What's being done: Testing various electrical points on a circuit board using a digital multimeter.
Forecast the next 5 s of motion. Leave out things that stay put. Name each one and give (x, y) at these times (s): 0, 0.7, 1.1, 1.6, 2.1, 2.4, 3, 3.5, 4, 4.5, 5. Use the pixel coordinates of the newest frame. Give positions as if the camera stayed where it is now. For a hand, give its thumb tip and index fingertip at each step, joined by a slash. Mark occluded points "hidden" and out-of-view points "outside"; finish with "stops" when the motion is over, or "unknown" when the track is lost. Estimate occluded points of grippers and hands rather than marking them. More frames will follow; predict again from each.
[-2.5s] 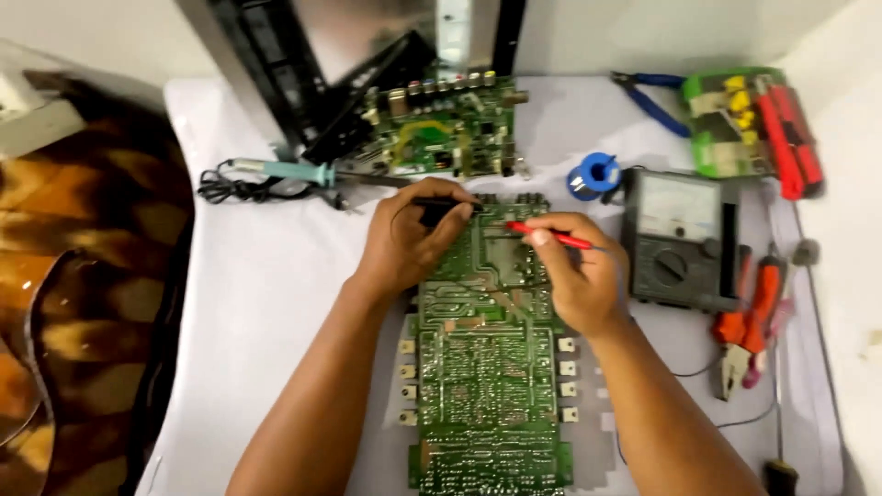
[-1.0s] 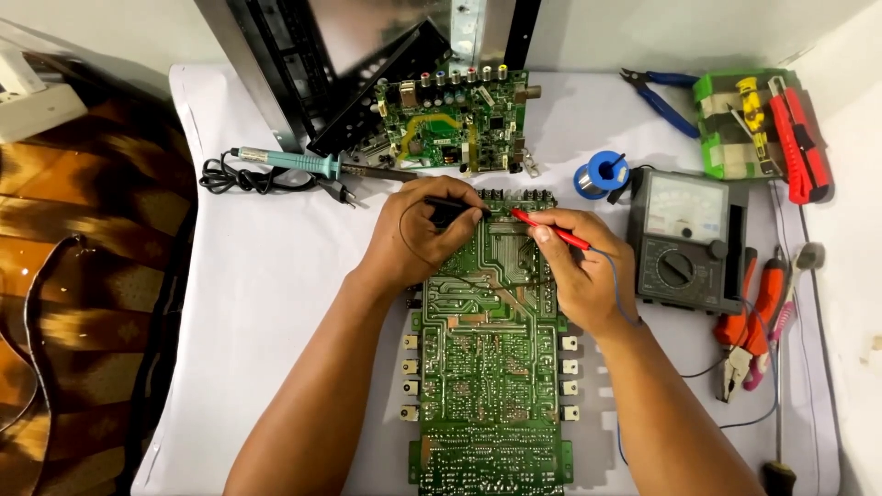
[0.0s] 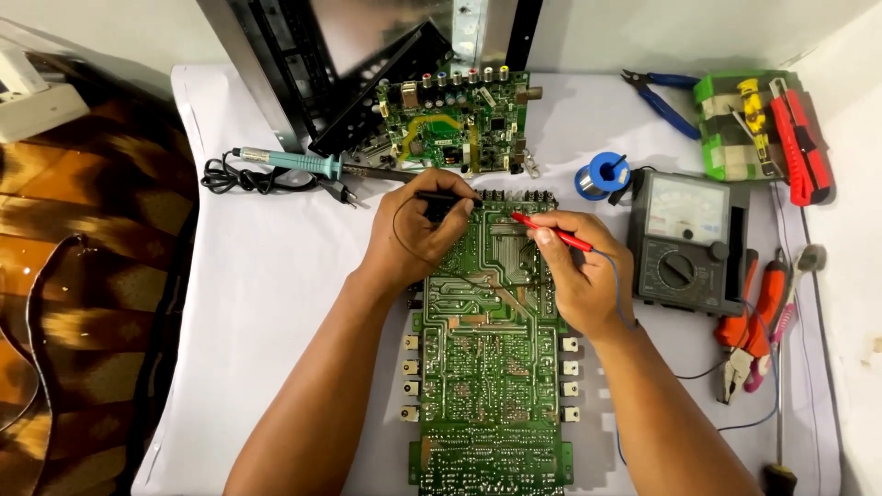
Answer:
red multimeter probe: (553, 231) (552, 231) (552, 231) (553, 232) (562, 233) (555, 239) (547, 257) (544, 263) (556, 262) (572, 265) (572, 267)
black multimeter probe: (442, 197) (442, 198) (442, 198) (440, 198) (438, 201) (437, 201) (439, 208) (444, 227) (451, 233) (464, 251) (463, 253)
left hand: (471, 206)/(472, 198) (471, 206)/(472, 198) (471, 206)/(472, 198) (469, 209)/(471, 201) (464, 212)/(465, 204) (466, 212)/(466, 203) (464, 220)/(464, 216) (461, 242)/(464, 239) (472, 249)/(472, 249) (485, 270)/(481, 263) (483, 274)/(483, 267)
right hand: (537, 229)/(534, 223) (541, 226)/(538, 221) (539, 229)/(536, 221) (539, 229)/(535, 223) (544, 230)/(546, 222) (541, 238)/(540, 232) (535, 254)/(529, 253) (531, 261)/(526, 261) (544, 260)/(537, 261) (559, 268)/(551, 275) (559, 267)/(551, 273)

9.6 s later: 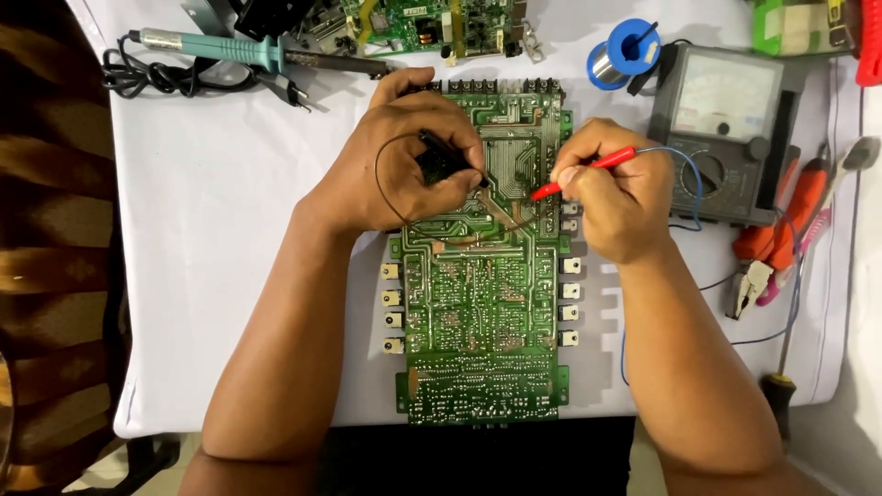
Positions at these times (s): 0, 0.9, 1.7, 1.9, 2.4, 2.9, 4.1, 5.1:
red multimeter probe: (584, 172) (609, 124) (673, 110) (690, 108) (687, 105) (660, 103) (591, 60) (615, 56)
black multimeter probe: (449, 154) (450, 154) (452, 150) (453, 146) (452, 148) (361, 71) (355, 63) (385, 54)
left hand: (478, 179)/(474, 170) (476, 179)/(473, 171) (484, 174)/(479, 166) (487, 170)/(477, 163) (488, 170)/(479, 165) (399, 69)/(396, 62) (400, 62)/(390, 37) (415, 60)/(416, 47)
right hand: (569, 174)/(559, 184) (584, 118)/(583, 110) (666, 101)/(658, 94) (687, 97)/(673, 91) (690, 101)/(665, 82) (672, 101)/(641, 61) (608, 49)/(591, 40) (594, 59)/(581, 49)

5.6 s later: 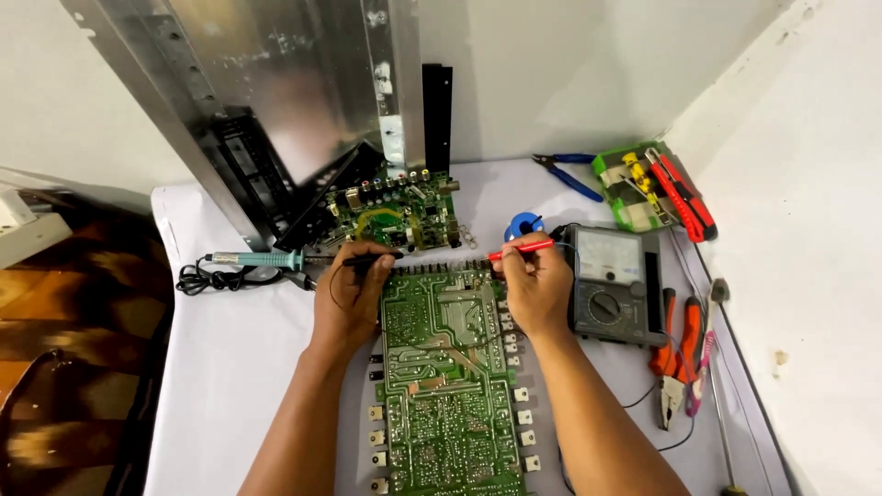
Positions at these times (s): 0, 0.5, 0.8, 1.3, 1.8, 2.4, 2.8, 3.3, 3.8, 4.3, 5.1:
black multimeter probe: (369, 259) (370, 261) (359, 259) (383, 269) (412, 284) (407, 280) stops
left hand: (388, 254)/(388, 251) (389, 256)/(386, 253) (384, 262)/(379, 257) (411, 269)/(406, 263) (426, 291)/(429, 275) (423, 283)/(423, 267) (422, 281)/(421, 270) stops

